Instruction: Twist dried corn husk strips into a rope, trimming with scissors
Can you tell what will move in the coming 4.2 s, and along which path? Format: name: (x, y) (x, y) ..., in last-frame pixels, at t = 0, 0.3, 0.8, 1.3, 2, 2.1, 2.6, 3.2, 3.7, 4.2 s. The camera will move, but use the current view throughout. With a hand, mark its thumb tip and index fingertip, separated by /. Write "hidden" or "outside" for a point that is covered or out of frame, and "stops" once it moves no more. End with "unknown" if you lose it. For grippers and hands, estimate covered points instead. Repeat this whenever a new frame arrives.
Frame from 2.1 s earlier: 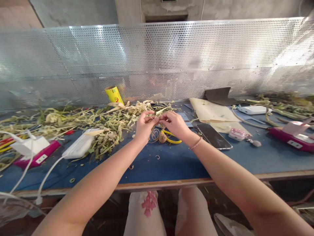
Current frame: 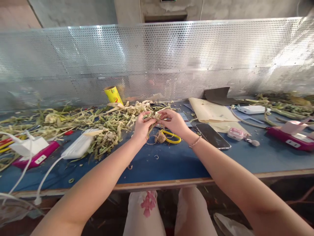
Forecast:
left hand: (157, 120)/(149, 113) (158, 121)/(149, 113) (159, 122)/(150, 117) (158, 121)/(149, 117) (158, 122)/(150, 116) (159, 122)/(152, 116) (162, 123)/(160, 115) (159, 120)/(157, 116) (158, 119)/(154, 116) (159, 121)/(158, 117)
right hand: (159, 122)/(157, 114) (160, 121)/(159, 113) (161, 123)/(164, 115) (159, 122)/(160, 120) (158, 121)/(161, 118) (158, 121)/(160, 118) (159, 121)/(160, 119) (161, 121)/(163, 114) (159, 119)/(160, 118) (159, 120)/(161, 119)

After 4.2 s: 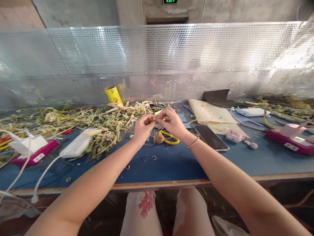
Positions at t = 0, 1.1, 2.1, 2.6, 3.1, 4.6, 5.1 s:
left hand: (158, 122)/(157, 118) (154, 121)/(153, 119) (151, 119)/(149, 115) (154, 120)/(153, 117) (156, 123)/(155, 118) (159, 125)/(157, 121) (158, 123)/(155, 121)
right hand: (158, 120)/(160, 120) (159, 116)/(158, 118) (158, 119)/(160, 117) (158, 120)/(159, 120) (157, 119)/(156, 119) (155, 120)/(156, 122) (159, 114)/(163, 119)

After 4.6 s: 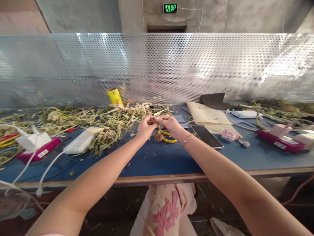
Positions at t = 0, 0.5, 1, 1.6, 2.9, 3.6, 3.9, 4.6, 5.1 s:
right hand: (155, 119)/(156, 121) (158, 114)/(161, 118) (158, 119)/(157, 120) (158, 117)/(156, 118) (157, 120)/(157, 121) (160, 118)/(159, 121) (158, 118)/(156, 119) (156, 118)/(153, 120) (157, 119)/(155, 120)

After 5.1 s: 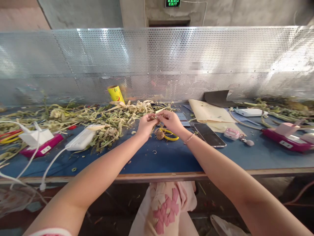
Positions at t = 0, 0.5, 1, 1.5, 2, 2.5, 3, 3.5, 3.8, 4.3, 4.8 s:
left hand: (159, 120)/(156, 116) (159, 121)/(156, 115) (159, 118)/(154, 113) (158, 116)/(152, 112) (155, 118)/(150, 112) (158, 117)/(152, 113) (159, 119)/(153, 113) (155, 116)/(151, 112) (155, 115)/(151, 111) (159, 115)/(154, 115) (159, 116)/(154, 114)

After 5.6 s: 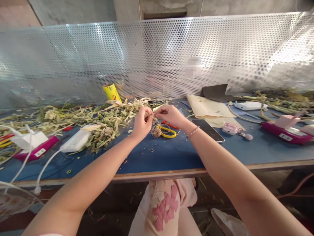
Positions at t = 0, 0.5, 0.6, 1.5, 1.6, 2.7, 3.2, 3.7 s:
left hand: (156, 117)/(150, 115) (156, 117)/(151, 116) (156, 117)/(152, 116) (149, 113)/(139, 112) (148, 113)/(138, 112) (153, 111)/(151, 112) (148, 111)/(148, 112) (148, 109)/(147, 112)
right hand: (156, 115)/(156, 116) (158, 117)/(163, 120) (158, 118)/(163, 120) (153, 114)/(158, 118) (153, 114)/(157, 118) (152, 115)/(158, 119) stops

